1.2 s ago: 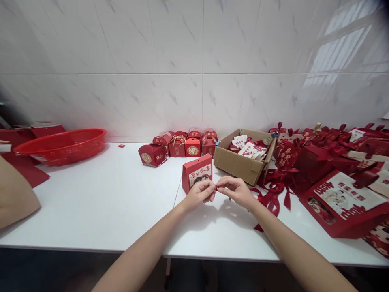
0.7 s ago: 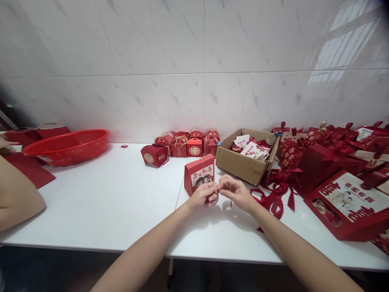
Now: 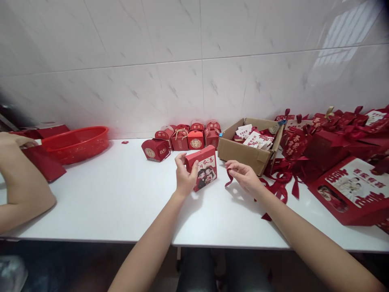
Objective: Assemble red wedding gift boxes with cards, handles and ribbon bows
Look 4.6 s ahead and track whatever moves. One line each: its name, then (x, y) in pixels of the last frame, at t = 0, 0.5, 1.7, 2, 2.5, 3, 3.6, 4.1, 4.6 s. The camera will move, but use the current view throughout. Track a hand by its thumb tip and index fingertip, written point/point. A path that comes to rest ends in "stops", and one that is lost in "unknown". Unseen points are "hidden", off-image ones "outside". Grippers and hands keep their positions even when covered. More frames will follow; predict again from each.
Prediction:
red gift box with wedding couple card: (203, 168) (215, 181) (222, 186) (223, 186) (225, 184) (222, 179) (224, 199) (225, 213) (224, 207)
dark red ribbon handle: (230, 176) (227, 173) hidden hidden hidden (237, 187) (207, 188) (217, 193) (214, 201)
left hand: (198, 163)/(187, 155) (209, 170)/(207, 170) (233, 194)/(214, 177) (227, 184)/(214, 176) (228, 185)/(218, 175) (237, 194)/(233, 199) (192, 194)/(193, 193) (213, 198)/(228, 197) (213, 198)/(220, 194)
right hand: (230, 173)/(230, 172) (227, 175)/(226, 176) (230, 179)/(226, 175) (228, 179)/(225, 176) (233, 176)/(232, 174) (240, 169)/(240, 167) (228, 188)/(228, 186) (229, 208)/(225, 205) (230, 211)/(228, 211)

